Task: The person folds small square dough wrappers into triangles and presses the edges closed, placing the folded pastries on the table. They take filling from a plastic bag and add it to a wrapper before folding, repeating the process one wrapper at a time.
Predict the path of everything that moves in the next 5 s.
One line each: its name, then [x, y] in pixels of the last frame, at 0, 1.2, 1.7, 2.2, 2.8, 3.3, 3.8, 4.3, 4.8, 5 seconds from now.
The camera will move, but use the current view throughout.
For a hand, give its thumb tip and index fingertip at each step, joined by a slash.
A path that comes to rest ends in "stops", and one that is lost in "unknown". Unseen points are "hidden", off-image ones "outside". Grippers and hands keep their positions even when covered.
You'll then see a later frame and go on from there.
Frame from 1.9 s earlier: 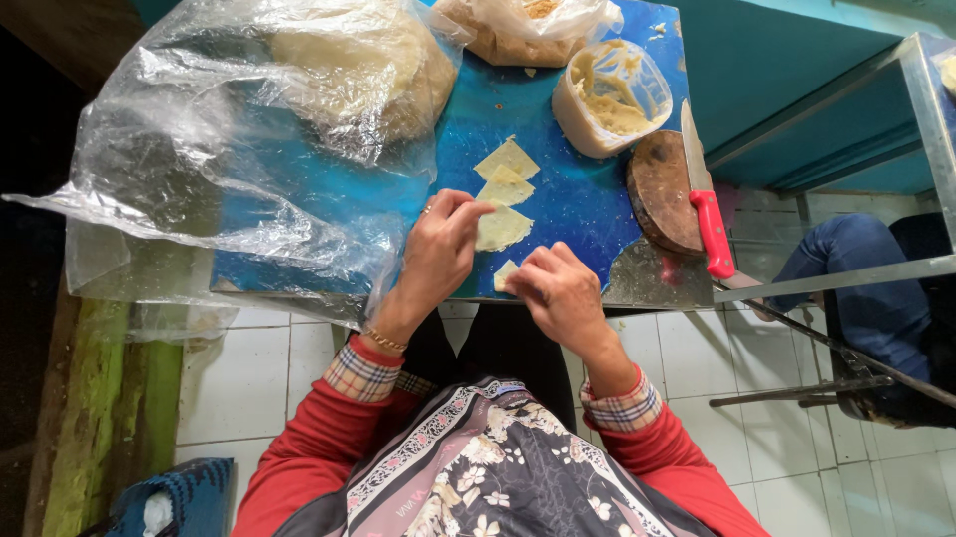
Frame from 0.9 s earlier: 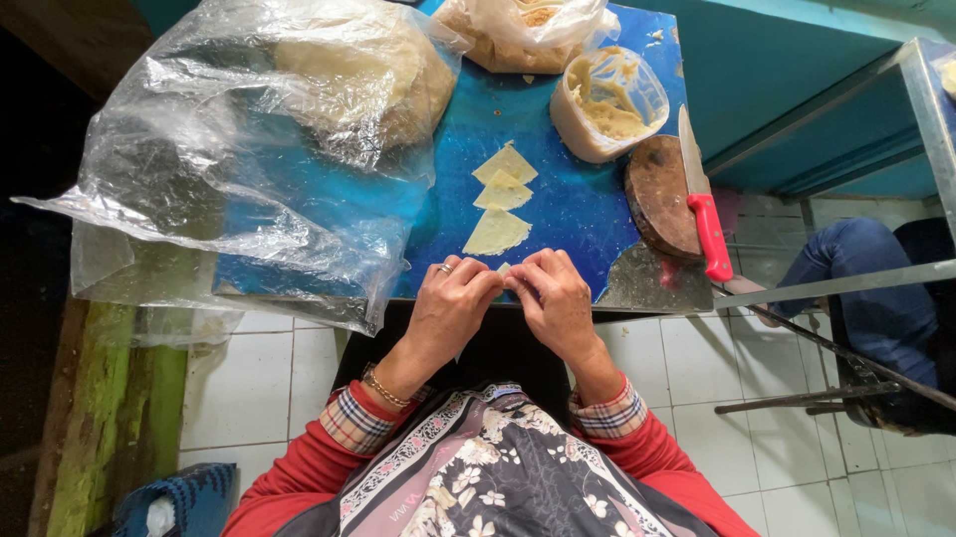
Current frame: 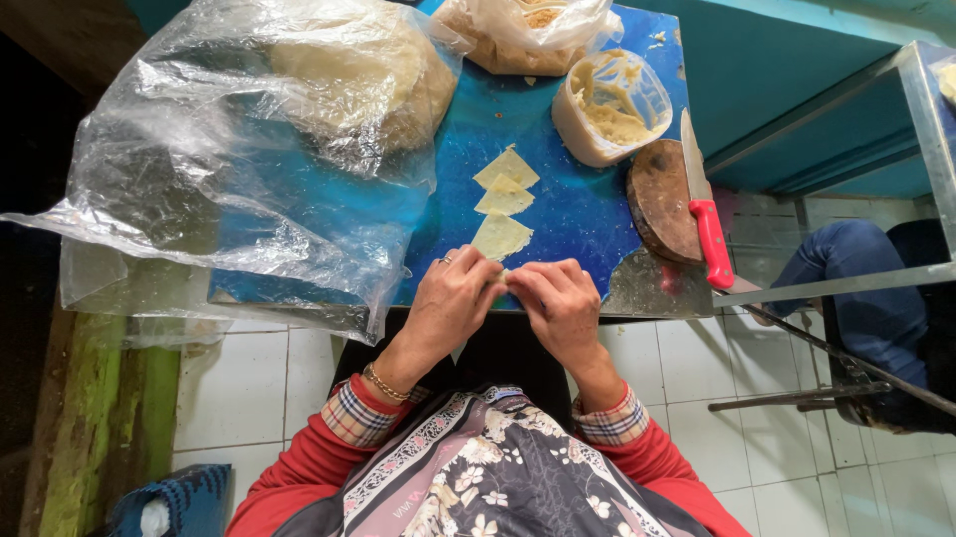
small plastic spoon: hidden hidden hidden hidden hidden hidden hidden [568, 9] [558, 145] [531, 236]
left hand: [500, 285]/[497, 276] [497, 272]/[491, 265] [489, 263]/[484, 256] [490, 263]/[489, 254] [494, 266]/[493, 255] [499, 272]/[495, 262] [503, 280]/[497, 272] [503, 285]/[493, 282] [493, 270]/[487, 267] [486, 258]/[496, 243]
right hand: [514, 285]/[513, 274] outside [533, 253]/[528, 236] [607, 155]/[616, 130] [546, 246]/[508, 222] [592, 53]/[593, 33] outside outside [600, 140]/[597, 143] [567, 233]/[566, 232]

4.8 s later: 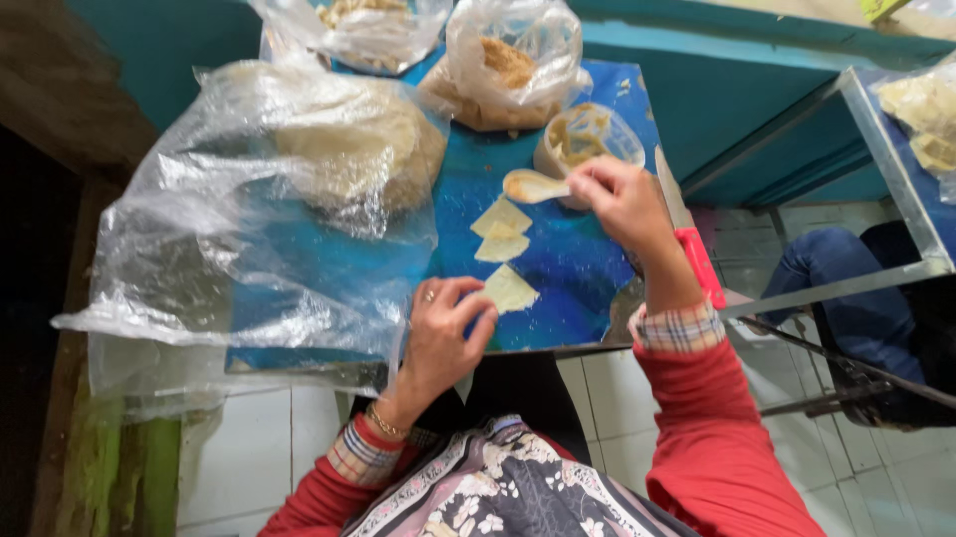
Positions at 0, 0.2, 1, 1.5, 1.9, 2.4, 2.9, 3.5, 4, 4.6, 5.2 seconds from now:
small plastic spoon: [541, 188] [525, 275] [528, 280] [560, 79] hidden hidden hidden hidden hidden hidden hidden
left hand: [492, 312]/[487, 309] [485, 301]/[493, 286] [495, 311]/[507, 289] [483, 308]/[473, 301] [487, 309]/[476, 298] [479, 295]/[471, 293] [498, 300]/[494, 290] [489, 300]/[494, 299] [493, 301]/[492, 303] [495, 306]/[491, 308] [491, 297]/[493, 297]
right hand: [579, 181]/[578, 184] [559, 269]/[557, 268] [555, 278]/[552, 271] [593, 76]/[592, 78] [536, 98]/[542, 73] [527, 291]/[532, 286] [513, 304]/[516, 287] [506, 299]/[509, 296] [509, 312]/[511, 302] [507, 302]/[514, 297] [508, 311]/[507, 290]

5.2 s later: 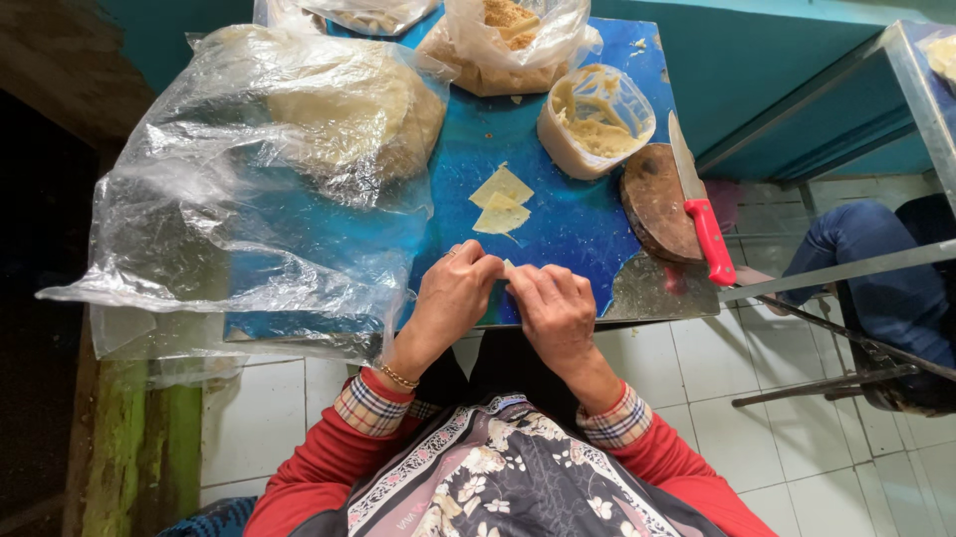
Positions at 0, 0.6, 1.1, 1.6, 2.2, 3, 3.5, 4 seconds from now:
pale yellow dough wrapper: [505, 268] [480, 105] hidden hidden hidden hidden hidden hidden
small plastic spoon: hidden hidden hidden hidden [543, 15] [559, 25] [563, 40] [520, 188]
left hand: [493, 271]/[496, 270] [488, 255]/[496, 247] [506, 270]/[509, 238] [500, 269]/[498, 237] [497, 261]/[494, 234] [495, 259]/[492, 234] [492, 258]/[490, 234] [486, 228]/[493, 198]
right hand: [511, 284]/[509, 263] [501, 116]/[497, 104] outside [537, 15]/[538, 16] [560, 9]/[558, 10] [589, 10]/[590, 15] [595, 40]/[589, 47] [549, 178]/[547, 173]

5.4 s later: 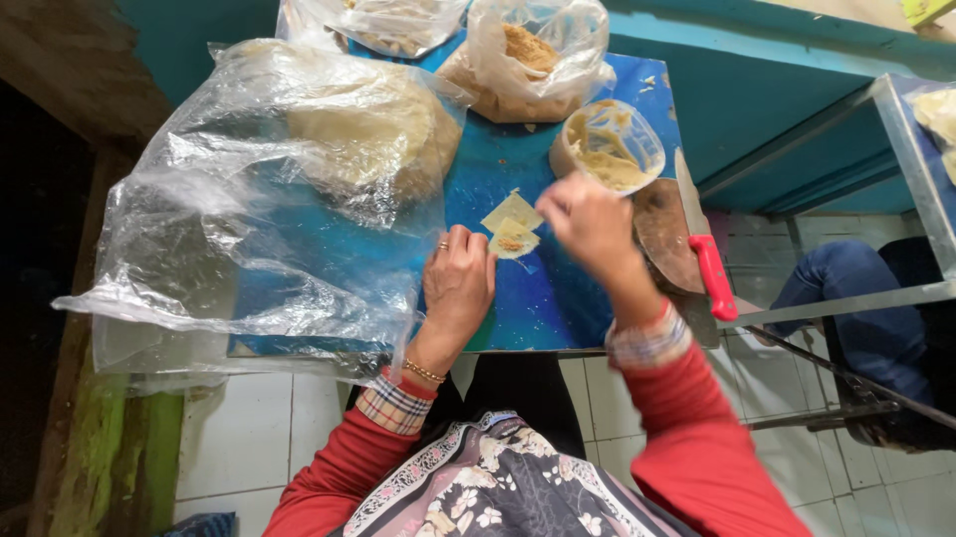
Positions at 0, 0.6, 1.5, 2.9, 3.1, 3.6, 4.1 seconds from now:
pale yellow dough wrapper: [514, 240] [507, 234] [513, 280] [511, 267] [512, 264] [515, 276] [518, 276]
left hand: [495, 256]/[483, 249] [480, 234]/[474, 232] [497, 280]/[493, 267] [501, 264]/[494, 262] [501, 264]/[496, 262] [502, 275]/[495, 273] [503, 276]/[500, 280]
right hand: [541, 196]/[545, 195] [520, 227]/[526, 225] [523, 281]/[525, 269] [517, 278]/[514, 269] [510, 279]/[512, 272] [514, 285]/[518, 277] [516, 285]/[520, 276]

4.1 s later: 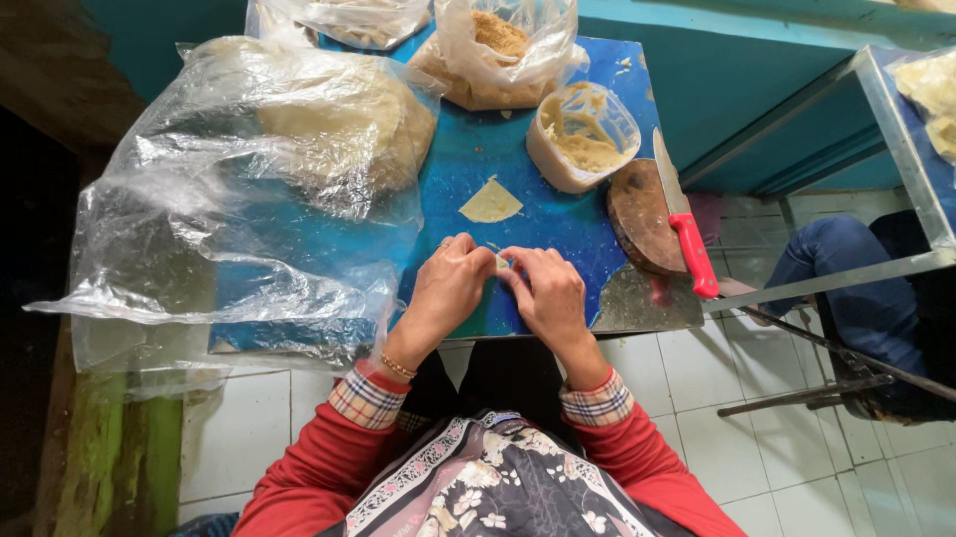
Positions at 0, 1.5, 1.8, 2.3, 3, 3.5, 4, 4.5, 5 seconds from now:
pale yellow dough wrapper: [490, 203] [490, 203] [487, 202] [496, 252] [495, 263] stops
left hand: [489, 266]/[487, 270] [476, 264]/[479, 249] [469, 247]/[473, 235] [486, 272]/[484, 265] [491, 278]/[481, 275] [490, 278]/[481, 276] [495, 281]/[485, 277] [504, 303]/[492, 298] [499, 294]/[487, 291]

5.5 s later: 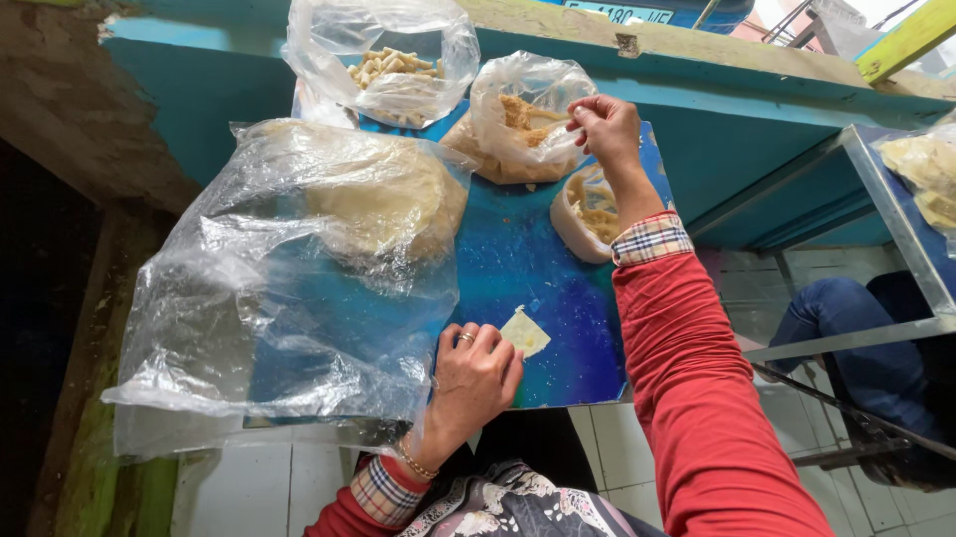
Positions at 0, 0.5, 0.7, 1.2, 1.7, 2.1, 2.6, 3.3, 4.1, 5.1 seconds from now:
small plastic spoon: [551, 116] [566, 146] [548, 253] [526, 313] [545, 313] hidden hidden hidden hidden hidden
left hand: [520, 353]/[505, 359] [502, 332]/[503, 322] [487, 318]/[494, 306] [496, 334]/[508, 322] [497, 344]/[505, 332] [500, 348]/[503, 331] [491, 338]/[481, 332] [490, 333]/[480, 329] [503, 338]/[502, 337] [503, 329]/[504, 324]
right hand: [578, 109]/[569, 111] [607, 143]/[597, 140] [591, 240]/[581, 238] [564, 311]/[551, 303] [587, 311]/[575, 305] [562, 112]/[560, 113] [550, 321]/[553, 315] [530, 331]/[536, 320] [517, 348]/[518, 329] [513, 329]/[518, 324]

